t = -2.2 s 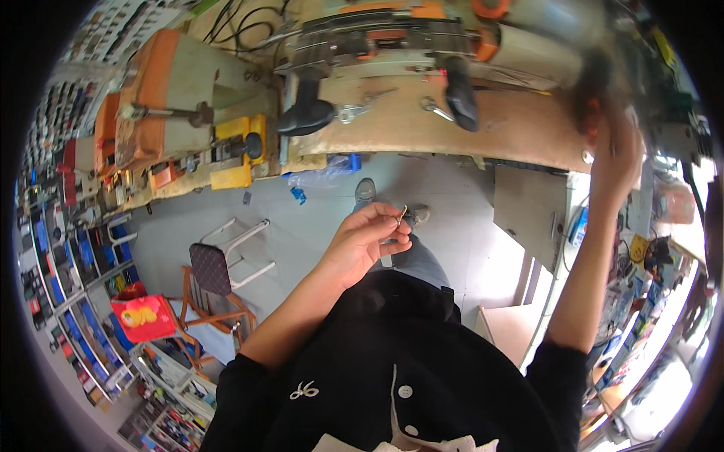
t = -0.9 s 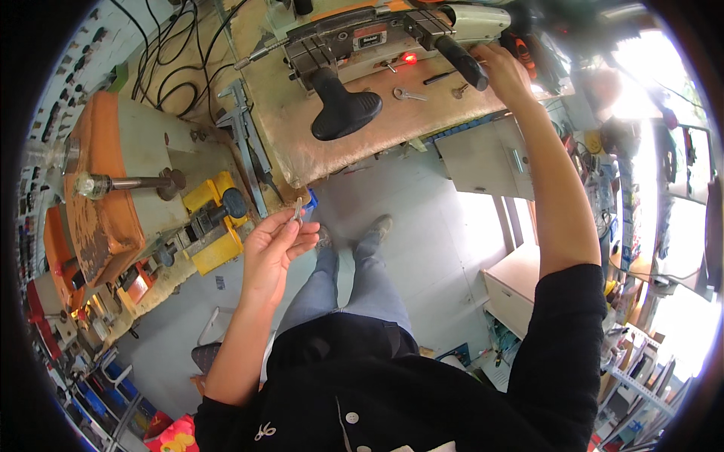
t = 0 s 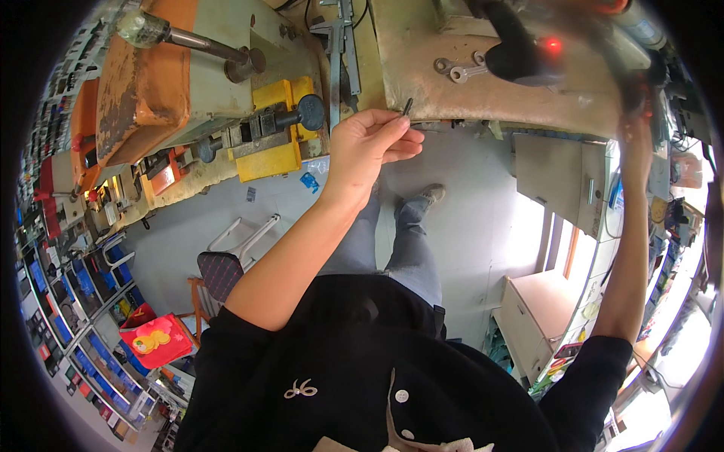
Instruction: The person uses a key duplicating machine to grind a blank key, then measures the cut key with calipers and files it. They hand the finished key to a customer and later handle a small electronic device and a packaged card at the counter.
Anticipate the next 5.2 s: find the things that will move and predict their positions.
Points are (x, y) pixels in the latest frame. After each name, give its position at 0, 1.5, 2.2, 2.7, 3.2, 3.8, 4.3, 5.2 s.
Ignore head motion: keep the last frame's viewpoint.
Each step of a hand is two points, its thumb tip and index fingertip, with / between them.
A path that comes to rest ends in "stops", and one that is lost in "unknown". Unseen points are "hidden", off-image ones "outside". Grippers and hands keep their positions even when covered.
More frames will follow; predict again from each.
silver cut key: (406, 110) (411, 116) (397, 118) (383, 123) (412, 122) hidden hidden hidden
yellow-handled needle file: hidden (425, 110) (562, 105) (619, 114) (620, 97) stops
left hand: (403, 119)/(407, 122) (409, 125)/(385, 113) (397, 123)/(381, 113) (379, 122)/(382, 119) (414, 129)/(415, 125) (370, 146)/(368, 143) (354, 89)/(352, 87) (312, 121)/(314, 123)
right hand: (623, 122)/(626, 118) (434, 166)/(432, 128) (455, 161)/(459, 124) (615, 123)/(619, 116) (639, 131)/(653, 130) (671, 108)/(677, 104) unknown

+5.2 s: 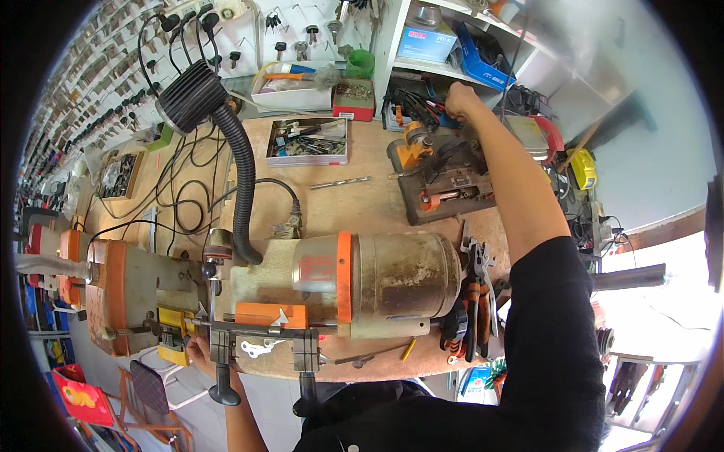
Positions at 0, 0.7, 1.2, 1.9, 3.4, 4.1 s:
red-handled flat file: hidden (432, 100) (450, 110) outside (254, 369) (252, 353)
left hand: (197, 339)/(199, 339) (198, 339)/(198, 339) (201, 333)/(203, 334) (226, 367)/(233, 357) (240, 374)/(231, 361) (241, 373)/(232, 362)
right hand: (443, 109)/(446, 105) (441, 104)/(446, 100) (482, 117)/(493, 123) outside (264, 401)/(254, 382) (268, 393)/(257, 374)

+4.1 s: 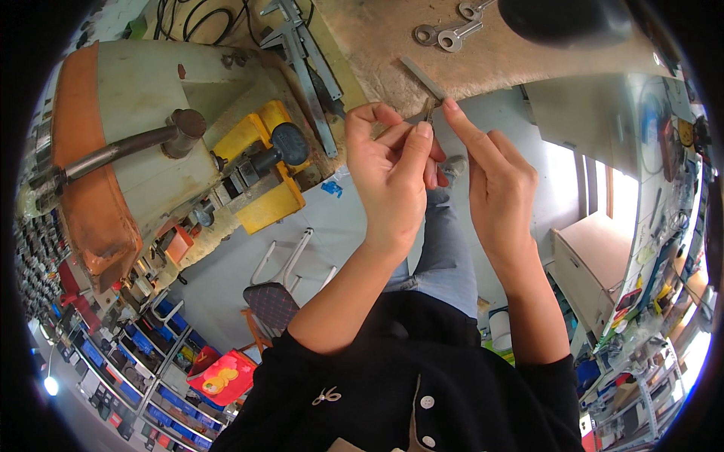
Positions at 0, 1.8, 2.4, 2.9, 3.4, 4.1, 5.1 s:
silver cut key: (429, 115) (419, 113) (417, 111) (412, 121) (416, 112) stops
red-handled flat file: (427, 82) (416, 117) (429, 94) (420, 113) (408, 108) (418, 118) (423, 92)
left hand: (430, 124)/(397, 115) (417, 131)/(416, 148) (418, 126)/(415, 145) (415, 125)/(416, 159) (415, 126)/(417, 154) (416, 131)/(396, 152) (411, 122)/(421, 141)
right hand: (482, 160)/(458, 117) (473, 176)/(440, 133) (480, 168)/(454, 119) (479, 181)/(450, 136) (470, 163)/(438, 124) (473, 173)/(445, 129) (479, 163)/(455, 127)

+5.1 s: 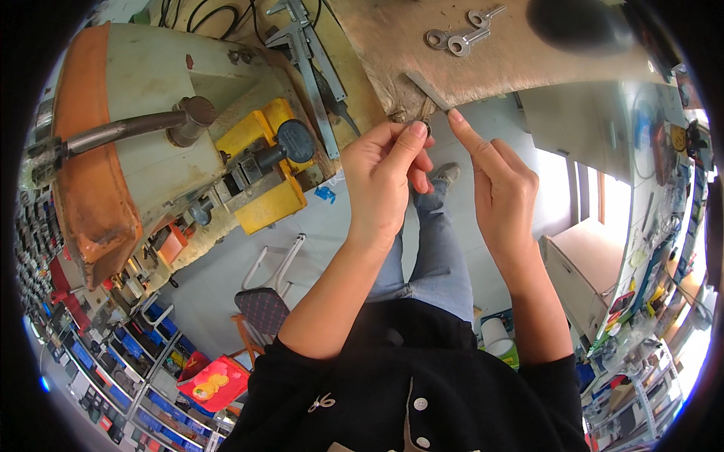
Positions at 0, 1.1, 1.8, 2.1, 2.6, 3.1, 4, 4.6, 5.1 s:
silver cut key: (424, 114) (404, 105) (407, 108) (401, 110) (563, 149) (607, 86) (591, 63) (657, 114) (676, 129)
silver original key: hidden hidden hidden hidden (605, 47) (605, 47) (607, 71) (673, 138) (686, 145)
red-handled flat file: (431, 94) (435, 139) (425, 115) (417, 103) (649, 76) (623, 40) stops
left hand: (419, 123)/(427, 142) (401, 120)/(409, 140) (406, 122)/(413, 144) (394, 127)/(404, 145) (557, 161)/(555, 165) (597, 79)/(606, 104) (601, 79)/(594, 84) (659, 130)/(652, 140) (680, 148)/(675, 150)
right hand: (482, 165)/(460, 129) (463, 201)/(454, 160) (451, 194)/(440, 146) (448, 184)/(444, 130) (656, 116)/(655, 100) (628, 87)/(629, 64) (598, 88)/(602, 71) (664, 138)/(666, 118) (683, 146)/(674, 136)

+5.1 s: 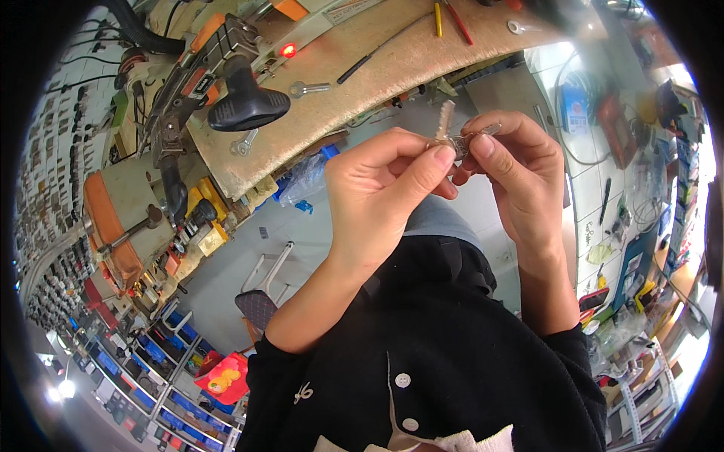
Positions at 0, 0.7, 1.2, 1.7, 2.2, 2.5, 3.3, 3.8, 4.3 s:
silver cut key: (443, 124) (463, 140) (478, 160) (360, 219) (214, 300) (194, 305) (211, 322) stops
silver original key: (473, 138) (481, 147) (491, 170) (356, 227) (212, 303) (194, 306) (209, 325) (213, 325) (216, 326)
steel vernier calipers: hidden hidden hidden hidden (154, 200) (154, 200) (152, 198) (151, 215) (133, 237)
left hand: (445, 151)/(448, 154) (460, 164)/(464, 167) (475, 184)/(476, 189) (354, 242)/(356, 236) (216, 308)/(219, 305) (197, 311)/(200, 307) (214, 328)/(216, 325) stops
right hand: (480, 140)/(468, 129) (479, 174)/(466, 143) (489, 180)/(478, 167) (366, 226)/(364, 226) (250, 247)/(251, 236) (266, 205)/(267, 197) (208, 208)/(212, 198) (182, 216)/(186, 219) (197, 246)/(205, 247)

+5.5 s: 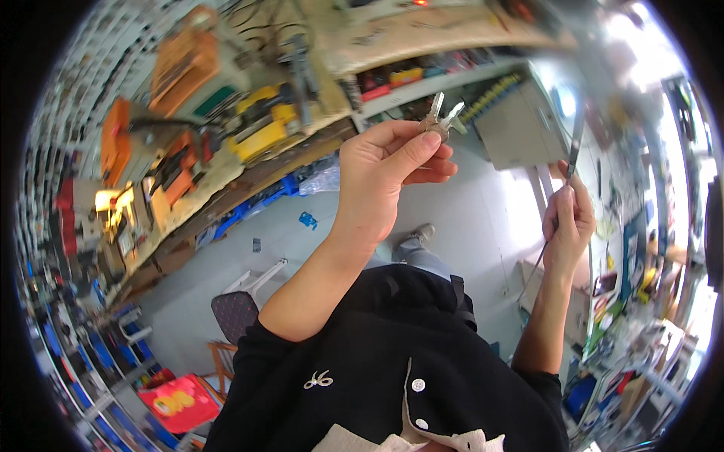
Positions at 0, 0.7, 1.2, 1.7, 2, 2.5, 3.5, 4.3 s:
silver cut key: (433, 114) (604, 225) (592, 220) (584, 217) (580, 221) (574, 228) (526, 245) (530, 248)
silver original key: (448, 120) (605, 237) (592, 232) (585, 232) (581, 236) (576, 243) (528, 262) (530, 264)
steel vernier calipers: (578, 124) (632, 237) (620, 227) (614, 230) (612, 235) (609, 242) (597, 255) (599, 260)
left hand: (432, 134)/(436, 133) (596, 232)/(597, 231) (584, 222)/(583, 225) (579, 225)/(577, 224) (576, 225)/(570, 232) (570, 231)/(565, 238) (526, 253)/(526, 248) (529, 255)/(531, 250)
right hand: (562, 189)/(565, 164) (592, 271)/(592, 263) (573, 272)/(569, 266) (566, 272)/(560, 267) (564, 275)/(556, 269) (561, 279)/(553, 273) (547, 291)/(563, 283) (554, 294)/(571, 286)

